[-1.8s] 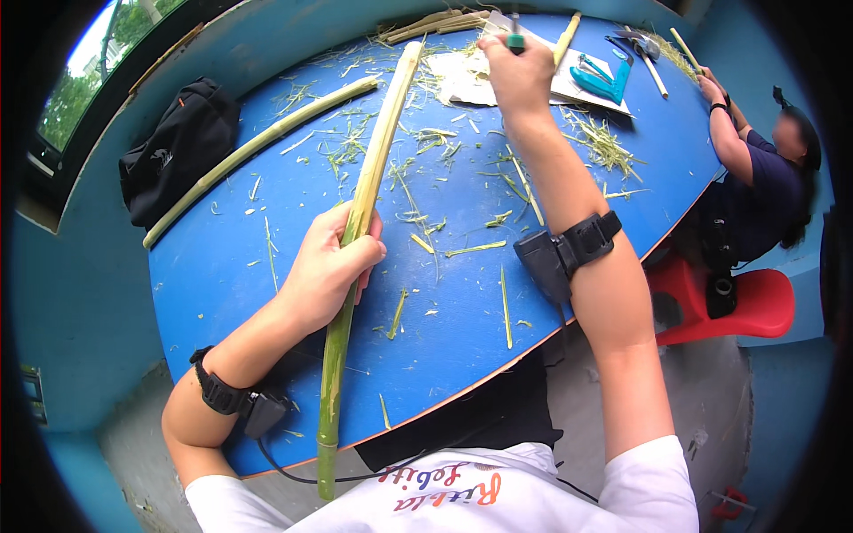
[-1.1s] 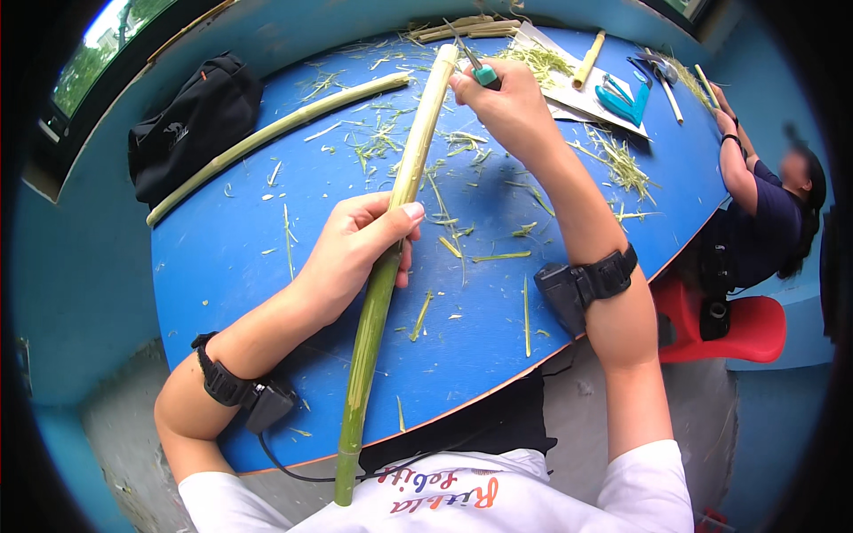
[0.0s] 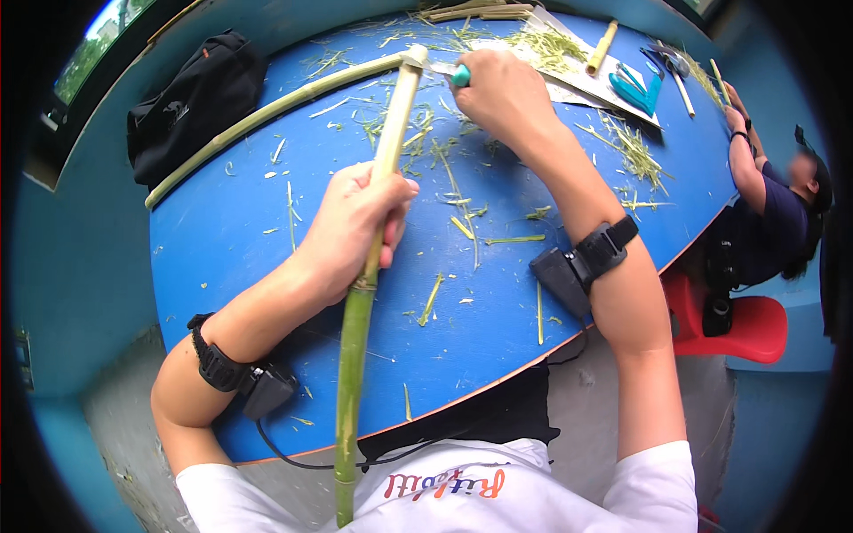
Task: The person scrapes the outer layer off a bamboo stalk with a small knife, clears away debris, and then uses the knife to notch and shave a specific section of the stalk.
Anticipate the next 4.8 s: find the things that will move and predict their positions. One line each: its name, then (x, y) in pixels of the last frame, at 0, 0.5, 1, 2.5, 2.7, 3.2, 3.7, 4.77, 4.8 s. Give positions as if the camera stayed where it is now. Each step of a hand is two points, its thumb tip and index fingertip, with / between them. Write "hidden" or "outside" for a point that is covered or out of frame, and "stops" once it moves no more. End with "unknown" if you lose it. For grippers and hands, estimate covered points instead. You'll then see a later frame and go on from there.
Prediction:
partly peeled green bamboo stalk: (368, 266) (353, 257) (361, 257) (363, 262) (381, 263) (372, 256) (377, 284) stops
small knife with teal handle: (458, 76) (465, 56) (454, 93) (444, 63) (481, 57) (448, 101) (445, 113) (446, 85) (444, 89)
left hand: (417, 183)/(399, 204) (402, 199)/(375, 230) (404, 196)/(382, 230) (404, 225)/(402, 251) (423, 244)/(416, 267) (425, 199)/(411, 222) (424, 203)/(407, 191) (425, 193)/(416, 182) (426, 193)/(417, 183)
right hand: (459, 89)/(464, 85) (453, 53)/(476, 69) (444, 102)/(468, 106) (446, 81)/(449, 78) (464, 60)/(475, 68) (443, 114)/(451, 113) (454, 126)/(459, 122) (429, 96)/(432, 75) (430, 98)/(431, 77)

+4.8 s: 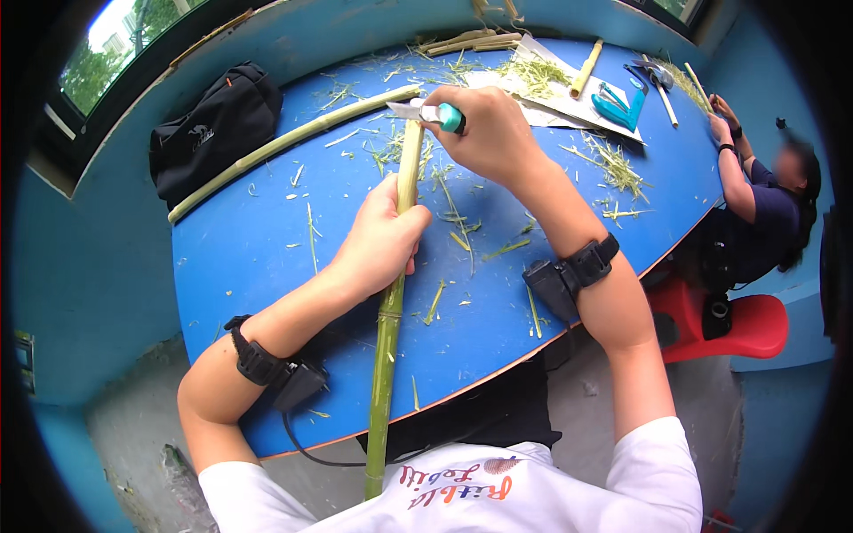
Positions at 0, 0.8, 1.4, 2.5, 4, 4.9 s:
partly peeled green bamboo stalk: (392, 296) (386, 293) (380, 281) (392, 292) (380, 290) (373, 288)
small knife with teal handle: (446, 117) (422, 133) (453, 130) (473, 101) (439, 121) (451, 138)
left hand: (432, 213)/(424, 204) (425, 226)/(418, 218) (422, 220)/(412, 206) (439, 232)/(426, 221) (418, 228)/(408, 214) (413, 215)/(400, 202)
right hand: (435, 126)/(435, 107) (441, 142)/(434, 128) (434, 142)/(460, 144) (445, 110)/(449, 106) (454, 131)/(456, 129) (461, 147)/(467, 148)

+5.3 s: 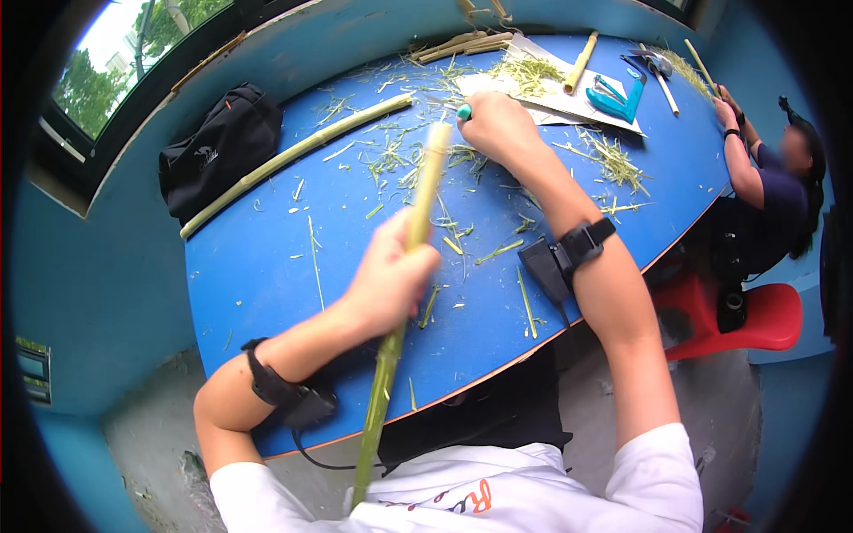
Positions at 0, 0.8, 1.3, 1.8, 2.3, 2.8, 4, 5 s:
partly peeled green bamboo stalk: (397, 322) (364, 282) (365, 280) (372, 288) (361, 286) (379, 308) (384, 294) (386, 293)
small knife with teal handle: (464, 113) (465, 117) (457, 117) (467, 108) (446, 137) (442, 118) (436, 184) (440, 165)
left hand: (440, 258)/(431, 242) (396, 184)/(421, 206) (391, 175)/(422, 192) (399, 179)/(428, 197) (397, 195)/(409, 209) (414, 256)/(404, 234) (416, 230)/(408, 223) (416, 224)/(406, 217)
right hand: (475, 123)/(480, 124) (439, 131)/(462, 134) (430, 132)/(444, 131) (443, 116)/(452, 113) (424, 147)/(447, 146) (452, 125)/(457, 123) (446, 192)/(447, 188) (436, 175)/(451, 170)

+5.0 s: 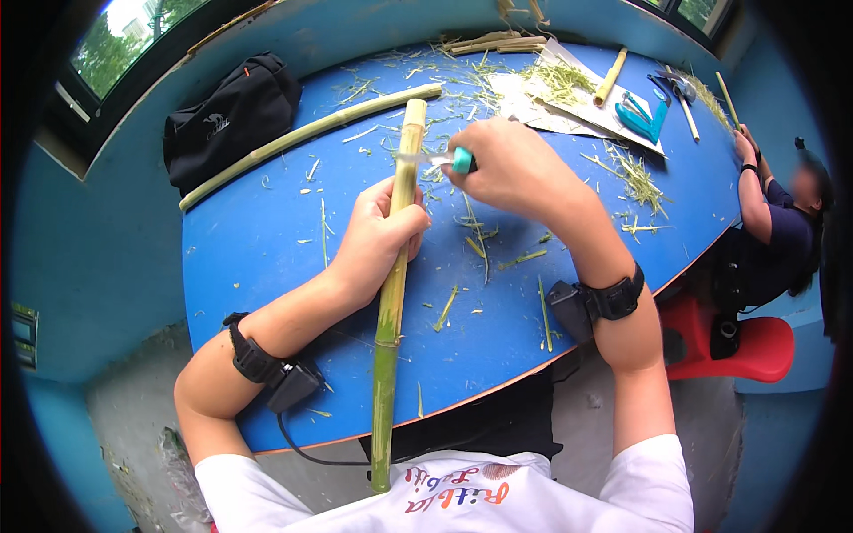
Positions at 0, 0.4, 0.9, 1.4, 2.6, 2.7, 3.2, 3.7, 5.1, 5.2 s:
partly peeled green bamboo stalk: (393, 288) (393, 289) (395, 292) (404, 289) (395, 291) (393, 291) (393, 290) (401, 296) stops
small knife with teal handle: (460, 160) (451, 147) (469, 129) (475, 144) (465, 146) (471, 140) (458, 140) (494, 89) (489, 126) (489, 143)
left hand: (432, 219)/(422, 210) (429, 226)/(420, 213) (440, 225)/(424, 222) (421, 177)/(426, 207) (444, 213)/(421, 221) (438, 211)/(417, 222) (431, 212)/(412, 215) (448, 239)/(427, 235) (441, 238)/(428, 239) (441, 231)/(425, 233)
right hand: (455, 170)/(470, 167) (465, 157)/(469, 155) (449, 138)/(481, 144) (452, 153)/(487, 154) (451, 157)/(472, 157) (451, 151)/(475, 156) (470, 150)/(471, 145) (494, 102)/(495, 104) (475, 137)/(507, 142) (476, 160)/(506, 161)

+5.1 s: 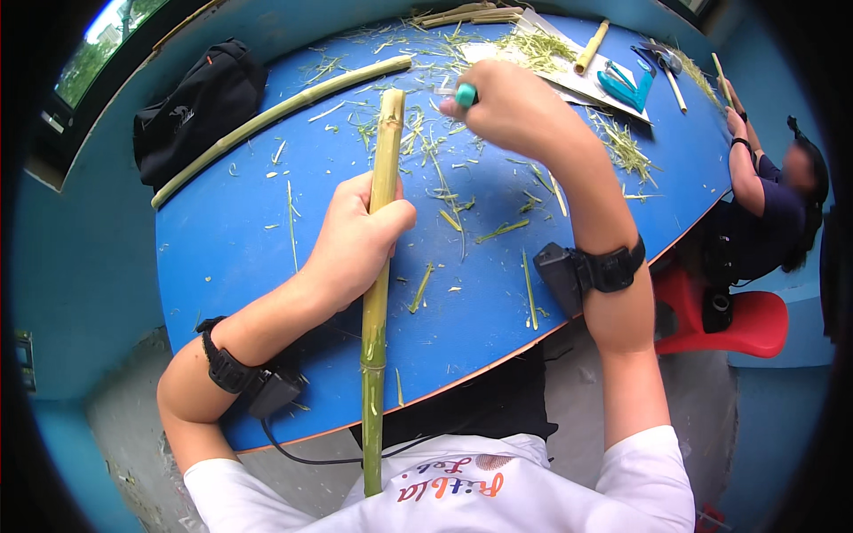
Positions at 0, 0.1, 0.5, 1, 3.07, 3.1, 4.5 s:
partly peeled green bamboo stalk: (377, 285) (376, 283) (382, 287) (392, 284) (392, 282) (391, 283) (401, 283)
small knife with teal handle: (464, 95) (464, 112) (468, 124) (489, 116) (478, 140) (475, 143) (496, 119)
left hand: (415, 213)/(401, 215) (416, 206)/(398, 209) (421, 209)/(409, 211) (428, 202)/(419, 204) (430, 177)/(431, 197) (425, 174)/(430, 197) (440, 193)/(446, 182)
right hand: (449, 106)/(483, 111) (451, 130)/(483, 131) (458, 142)/(493, 138) (475, 136)/(507, 127) (491, 155)/(500, 149) (492, 156)/(499, 151) (483, 131)/(506, 131)

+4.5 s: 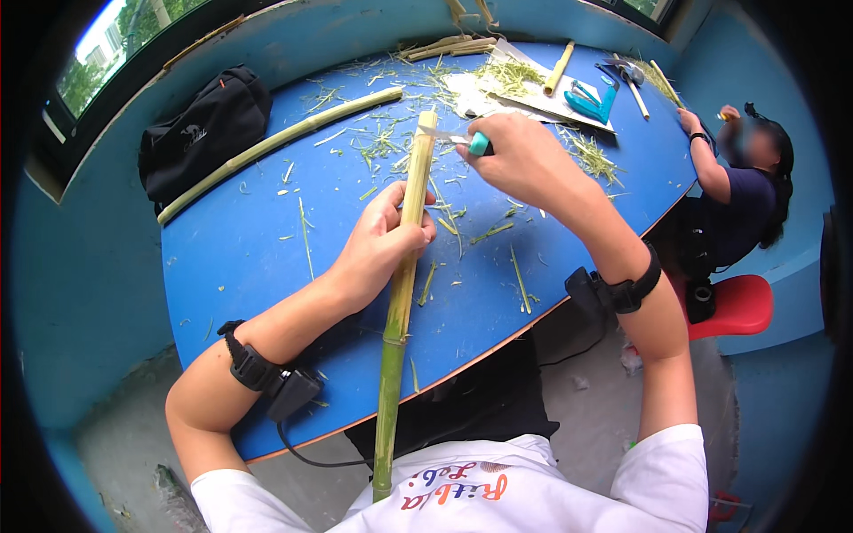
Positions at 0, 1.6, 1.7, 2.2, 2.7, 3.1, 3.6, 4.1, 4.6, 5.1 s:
partly peeled green bamboo stalk: (401, 293) (363, 276) (366, 277) (363, 276) (381, 290) (375, 278) (375, 276) (379, 273) stops
small knife with teal handle: (477, 144) (411, 159) (419, 136) (433, 130) (449, 112) (457, 112) (432, 160) (453, 115) (451, 121) (450, 113)
left hand: (433, 209)/(437, 201) (399, 214)/(385, 198) (401, 218)/(388, 201) (402, 220)/(390, 204) (425, 230)/(413, 215) (395, 195)/(407, 206) (384, 177)/(408, 188) (398, 190)/(420, 208) (413, 193)/(420, 206) (390, 170)/(431, 189)
right hand: (466, 155)/(486, 154) (431, 163)/(430, 156) (435, 146)/(437, 140) (423, 139)/(437, 140) (418, 114)/(424, 109) (436, 125)/(442, 123) (414, 175)/(437, 170) (446, 125)/(456, 126) (419, 128)/(438, 138) (407, 131)/(419, 144)

